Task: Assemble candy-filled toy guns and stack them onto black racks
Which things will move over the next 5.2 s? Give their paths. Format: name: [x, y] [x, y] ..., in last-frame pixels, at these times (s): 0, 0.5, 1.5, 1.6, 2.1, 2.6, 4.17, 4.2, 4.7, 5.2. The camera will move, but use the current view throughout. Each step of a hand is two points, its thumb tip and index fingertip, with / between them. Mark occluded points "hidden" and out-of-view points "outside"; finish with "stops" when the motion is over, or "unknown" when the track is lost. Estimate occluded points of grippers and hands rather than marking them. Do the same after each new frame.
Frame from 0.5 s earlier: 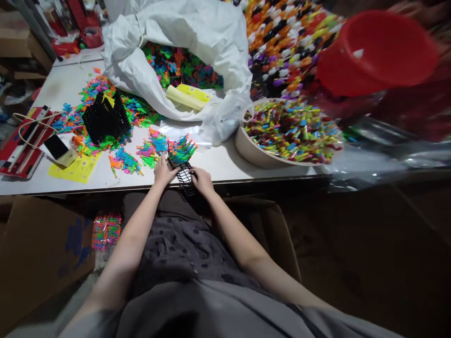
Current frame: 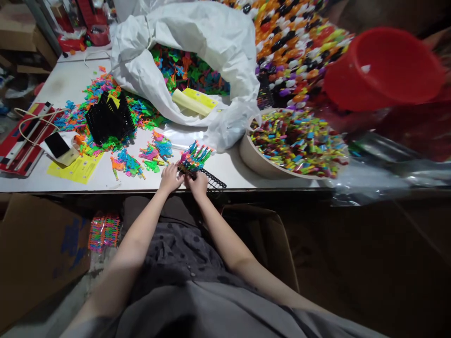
black rack stacked with toy guns: [200, 170] [200, 171] [208, 166] [207, 169] [206, 177] [195, 174] [190, 185] stops
green toy gun: hidden hidden hidden hidden hidden hidden [125, 172] [125, 172] [125, 172] [112, 172]
left hand: [183, 176]/[178, 162] [181, 176]/[180, 164] [194, 171]/[180, 158] [192, 170]/[180, 158] [193, 177]/[180, 163] [190, 177]/[182, 162] [132, 183]/[136, 178] [132, 183]/[135, 178] [128, 188]/[130, 183] [114, 180]/[115, 176]
right hand: [186, 175]/[189, 176] [189, 177]/[192, 177] [194, 171]/[191, 173] [192, 172]/[190, 172] [193, 178]/[191, 179] [199, 184]/[196, 181] [200, 179]/[201, 181] [201, 179]/[201, 182] [192, 202]/[193, 206] [170, 216]/[170, 221]

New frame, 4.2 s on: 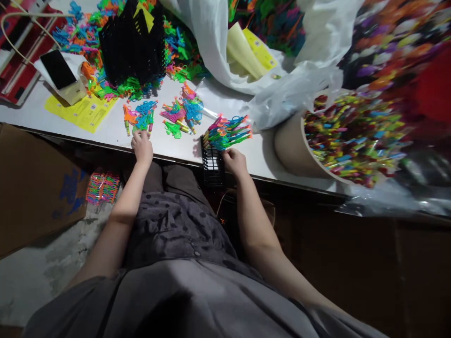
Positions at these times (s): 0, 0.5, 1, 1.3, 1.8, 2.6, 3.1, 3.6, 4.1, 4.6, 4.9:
black rack stacked with toy guns: [214, 157] [222, 153] [230, 153] [230, 153] [230, 153] [230, 153] [230, 153] [226, 154] [222, 153] [219, 155] [214, 158]
green toy gun: [142, 122] [142, 122] [127, 121] [163, 141] [195, 161] [218, 172] [196, 134] [209, 141] [213, 141] [213, 140] [208, 142]
pink and blue toy gun pair: hidden [149, 114] [144, 121] [173, 143] [230, 169] [233, 147] [225, 153] [226, 150] [223, 146] [224, 142] [220, 142]
left hand: [144, 141]/[149, 137] [140, 146]/[143, 140] [125, 133]/[127, 128] [158, 152]/[159, 152] [183, 171]/[180, 166] [204, 175]/[204, 173] [195, 144]/[191, 144] [198, 147]/[197, 147] [200, 148]/[199, 145] [200, 147]/[201, 142] [197, 151]/[198, 146]
right hand: [224, 153]/[221, 156] [210, 176]/[207, 179] [182, 185]/[181, 189] [185, 184]/[180, 179] [216, 164]/[215, 164] [225, 147]/[229, 147] [218, 151]/[221, 151] [220, 151]/[221, 150] [216, 149]/[219, 147] [214, 147]/[217, 146] [213, 150]/[214, 148]

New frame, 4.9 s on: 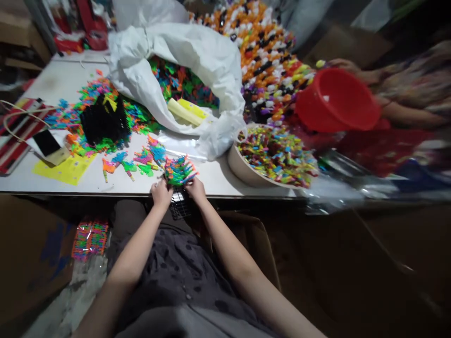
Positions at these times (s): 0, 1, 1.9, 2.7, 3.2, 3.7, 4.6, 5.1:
black rack stacked with toy guns: [180, 192] [186, 185] [184, 190] [187, 187] [175, 181] [172, 181] stops
orange and pink toy gun pair: [109, 167] [109, 167] [109, 167] [109, 167] [112, 167] [109, 168] [101, 185] [96, 197]
green and blue toy gun pair: [129, 167] [129, 167] [129, 167] [129, 167] [129, 167] [129, 167] [129, 167] [129, 177]
left hand: [171, 188]/[170, 184] [158, 189]/[160, 181] [108, 183]/[116, 191] [87, 195]/[90, 179] [113, 178]/[113, 167] [110, 173]/[93, 168] unknown
right hand: [184, 185]/[185, 183] [184, 192]/[185, 192] [180, 193]/[182, 194] [180, 195]/[184, 194] [166, 190]/[167, 186] [167, 210]/[162, 208] [133, 194]/[130, 184] [133, 185]/[133, 184]

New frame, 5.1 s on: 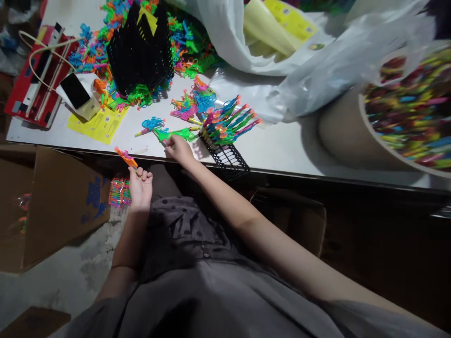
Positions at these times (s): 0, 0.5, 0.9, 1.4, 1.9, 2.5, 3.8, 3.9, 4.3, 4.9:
black rack stacked with toy guns: [224, 148] [224, 148] [224, 148] [224, 148] [224, 148] [224, 148] [220, 145] [220, 144] [227, 144] [245, 145]
orange and pink toy gun pair: [128, 159] [159, 158] [180, 156] [177, 149] [193, 130] [196, 133] [202, 134] [202, 135] [209, 133] hidden
green and blue toy gun pair: [163, 136] [174, 139] [247, 151] [257, 144] [261, 146] [236, 135] [223, 133] [223, 133] [228, 127] hidden
left hand: [129, 166]/[137, 170] [151, 166]/[164, 170] [174, 165]/[173, 161] [181, 161]/[174, 155] [198, 140]/[193, 135] [198, 140]/[193, 136] [199, 142]/[196, 135] [199, 143]/[195, 136] [205, 145]/[205, 139] [223, 152]/[206, 120]
right hand: [167, 146]/[167, 145] [188, 153]/[184, 147] [255, 163]/[247, 159] [249, 156]/[237, 157] [242, 151]/[245, 152] [223, 139]/[226, 140] [218, 141]/[222, 141] [217, 141]/[220, 142] [226, 140]/[226, 137] [221, 153]/[222, 156]

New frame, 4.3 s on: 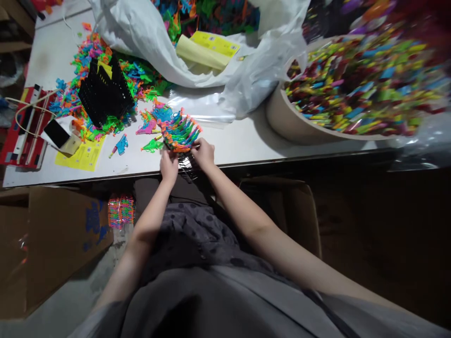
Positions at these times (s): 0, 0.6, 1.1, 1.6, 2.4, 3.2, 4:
black rack stacked with toy guns: [184, 156] [199, 155] [199, 157] [194, 159] [198, 159] [185, 159] [188, 158]
left hand: [177, 157]/[175, 153] [193, 160]/[172, 137] unknown
right hand: [193, 149]/[193, 147] [192, 161]/[194, 164] [193, 163]/[195, 164] [199, 164]/[197, 161] [202, 155]/[204, 149] [196, 154]/[201, 157] [196, 154]/[195, 156]

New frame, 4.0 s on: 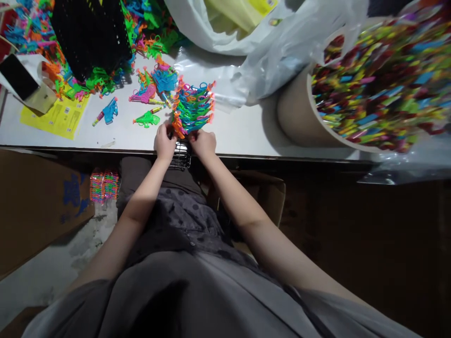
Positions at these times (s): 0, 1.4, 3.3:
black rack stacked with toy guns: [183, 139] [197, 132] [205, 137]
left hand: [175, 132]/[172, 127] [195, 141]/[192, 136] [168, 138]/[164, 128]
right hand: [192, 135]/[190, 138] [205, 140]/[205, 136] [193, 148]/[198, 146]

